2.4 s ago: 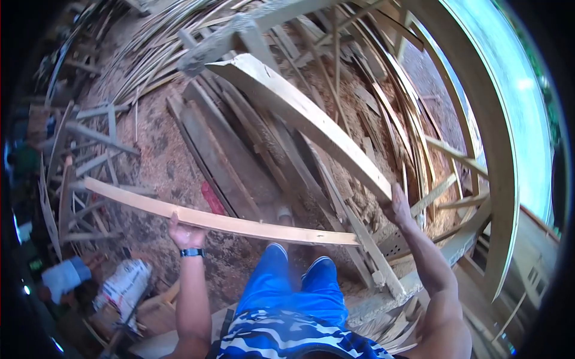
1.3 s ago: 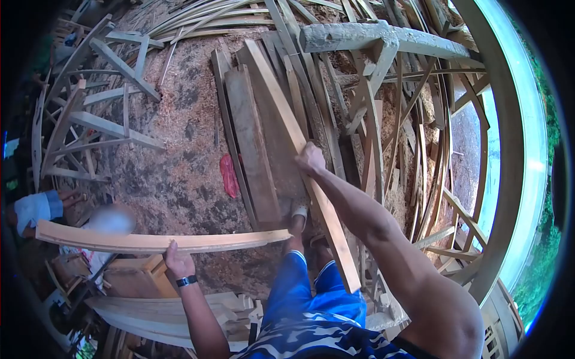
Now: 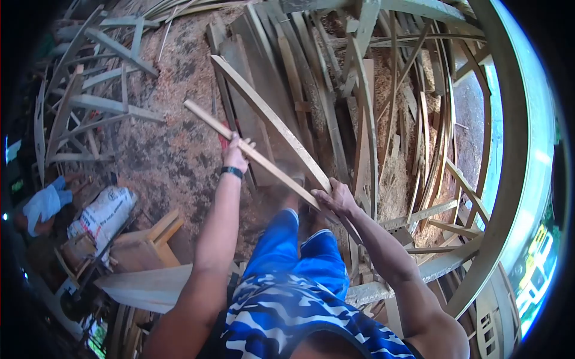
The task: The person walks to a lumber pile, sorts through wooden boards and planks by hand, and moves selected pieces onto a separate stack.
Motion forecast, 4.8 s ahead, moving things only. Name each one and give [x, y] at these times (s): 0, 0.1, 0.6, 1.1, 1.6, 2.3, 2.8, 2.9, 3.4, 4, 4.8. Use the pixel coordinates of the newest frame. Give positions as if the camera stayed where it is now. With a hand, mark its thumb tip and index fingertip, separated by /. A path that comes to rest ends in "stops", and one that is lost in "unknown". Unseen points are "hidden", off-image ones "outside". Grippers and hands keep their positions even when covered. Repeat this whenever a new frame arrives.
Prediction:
bunch of pale wooden strips: [252, 153] [249, 157] [211, 150] [242, 139] [276, 132] [294, 149] [311, 162] [313, 161] [287, 162] [248, 174] [355, 90]
long pale plank: [283, 133] [295, 130] [290, 82] [287, 94] stops
reddish-brown plank: [366, 126] [366, 126] [366, 126] [366, 126] [366, 126] [366, 126] [381, 135] [398, 144] [402, 155] [301, 121] [286, 121]
left hand: [232, 130]/[240, 133] [223, 130]/[232, 133] [177, 132]/[192, 125] [219, 111]/[229, 113] [257, 108]/[274, 110] [284, 126]/[287, 128] [315, 154]/[314, 154] [318, 154]/[318, 152] [295, 156]/[297, 151] [258, 168]/[261, 164] [372, 91]/[362, 93]
right hand: [314, 190]/[326, 184] [314, 175]/[326, 174] [285, 126]/[304, 106] [300, 217]/[302, 205] [332, 200]/[338, 181] [372, 159]/[380, 152] [383, 151]/[381, 145] [397, 148]/[392, 147] [414, 193]/[393, 185] [297, 128]/[309, 120] [385, 141]/[387, 141]

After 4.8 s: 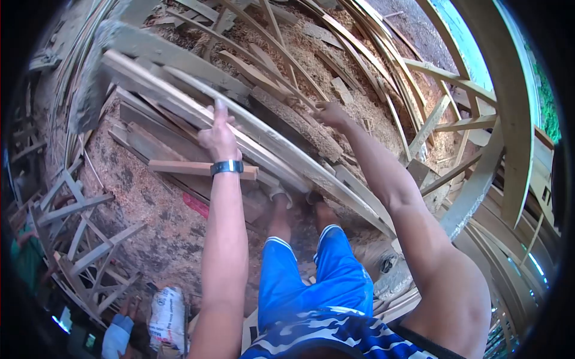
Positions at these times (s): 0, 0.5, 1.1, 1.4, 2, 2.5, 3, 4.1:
bunch of pale wooden strips: [205, 118] [203, 110] [203, 110] [201, 110] [198, 106] [190, 108] [190, 107] [223, 149]
long thin wooden slat: [247, 54] [247, 54] [247, 54] [247, 54] [255, 46] [266, 25] [279, 0] [364, 97]
left hand: [218, 101]/[219, 108] [221, 94]/[215, 98] [221, 94]/[215, 98] [221, 94]/[215, 98] [224, 91]/[211, 97] [222, 95]/[210, 98] [222, 94]/[215, 102] [245, 127]/[241, 124]
right hand: [310, 112]/[315, 106] [281, 101]/[280, 86] [281, 109]/[283, 94] [286, 119]/[290, 100] [273, 75]/[289, 53] [294, 67]/[296, 59] [293, 33]/[295, 24] [396, 149]/[401, 137]

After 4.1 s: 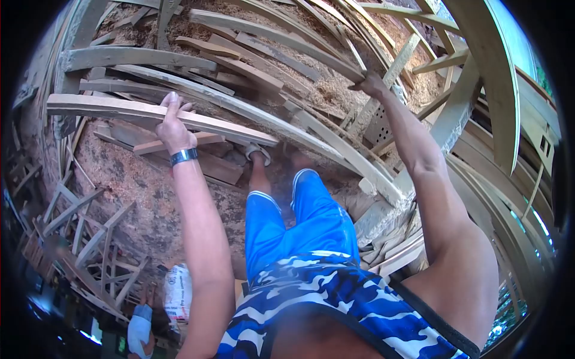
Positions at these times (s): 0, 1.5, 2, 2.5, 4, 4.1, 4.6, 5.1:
bunch of pale wooden strips: [162, 114] hidden hidden [441, 352] [183, 228] [187, 235] [195, 246] [246, 337]
long thin wooden slat: [287, 38] hidden hidden [374, 358] [184, 128] [189, 130] hidden hidden
thin wooden stick: hidden hidden hidden hidden [364, 65] [362, 65] [353, 81] [344, 153]

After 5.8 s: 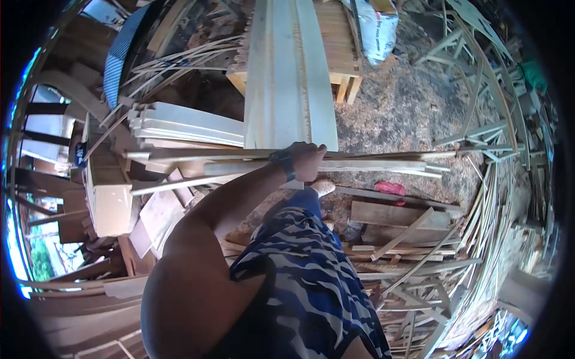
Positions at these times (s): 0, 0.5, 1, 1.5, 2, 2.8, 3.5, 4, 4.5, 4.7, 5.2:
bunch of pale wooden strips: [301, 162] [237, 133] [214, 83] [232, 60] [244, 74] [246, 88] hidden hidden hidden hidden hidden
thin wooden stick: [422, 260] [419, 216] [401, 143] [367, 117] [356, 102] [362, 186] [364, 286] [360, 286] [409, 296] [423, 305] hidden
left hand: [312, 163]/[317, 152] [235, 144]/[230, 131] [218, 85]/[214, 77] [237, 53]/[229, 51] [244, 65]/[241, 64] [249, 97]/[248, 104] [340, 190]/[335, 188] [377, 220]/[374, 217] [406, 290]/[401, 280] [417, 308]/[413, 305] [457, 314]/[466, 306]
right hand: [382, 282]/[377, 288] [385, 255]/[386, 262] [366, 215]/[368, 222] [338, 170]/[339, 173] [316, 147]/[317, 149] [313, 221]/[304, 229] [327, 291]/[325, 285] [332, 288]/[324, 287] [381, 295]/[377, 294] [377, 311]/[378, 313] [338, 299]/[334, 302]

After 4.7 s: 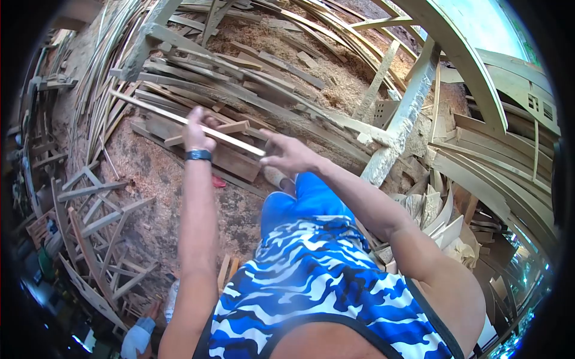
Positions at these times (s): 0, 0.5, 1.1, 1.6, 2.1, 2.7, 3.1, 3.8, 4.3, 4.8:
short brown plank: hidden [268, 72] [261, 69] [263, 71] [240, 80] [214, 91] stops
curved wooden offcut: [238, 62] [238, 62] [238, 62] [238, 62] [238, 62] [237, 62] [266, 80] [265, 94] stops
narrow wooden lath: hidden hidden hidden hidden hidden hidden hidden [273, 71] [290, 74] [271, 50]
left hand: [197, 104]/[203, 107] [137, 32]/[123, 42] stops
right hand: [266, 154]/[265, 132] [304, 93]/[310, 87] [282, 86]/[283, 85] [305, 89]/[293, 98] unknown

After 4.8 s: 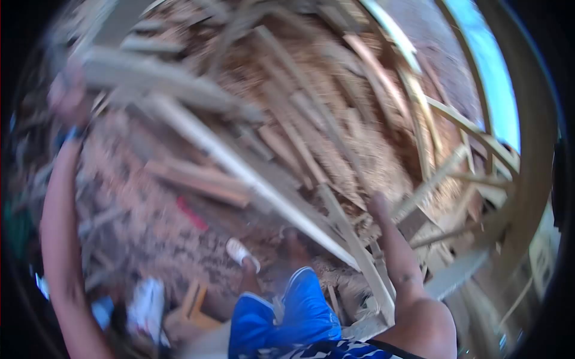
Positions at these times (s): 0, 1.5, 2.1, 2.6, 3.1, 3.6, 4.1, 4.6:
narrow wooden lath: [314, 103] [190, 181] hidden hidden hidden [215, 196] hidden hidden
wide tan plank: [309, 136] [309, 136] [309, 136] [315, 148] [321, 157] [314, 181] [226, 185] [226, 177]
left hand: [76, 74]/[73, 62] [91, 51]/[76, 67] [72, 64]/[66, 56] [68, 66]/[61, 62] [72, 68]/[72, 54] [94, 63]/[81, 74] [89, 61]/[79, 76] [77, 59]/[74, 55]
right hand: [361, 193]/[367, 196] [166, 190]/[171, 177] [327, 161]/[331, 155] [327, 164]/[330, 154] [338, 188]/[330, 179] [348, 273]/[328, 247] [237, 233]/[245, 209] [305, 175]/[308, 167]

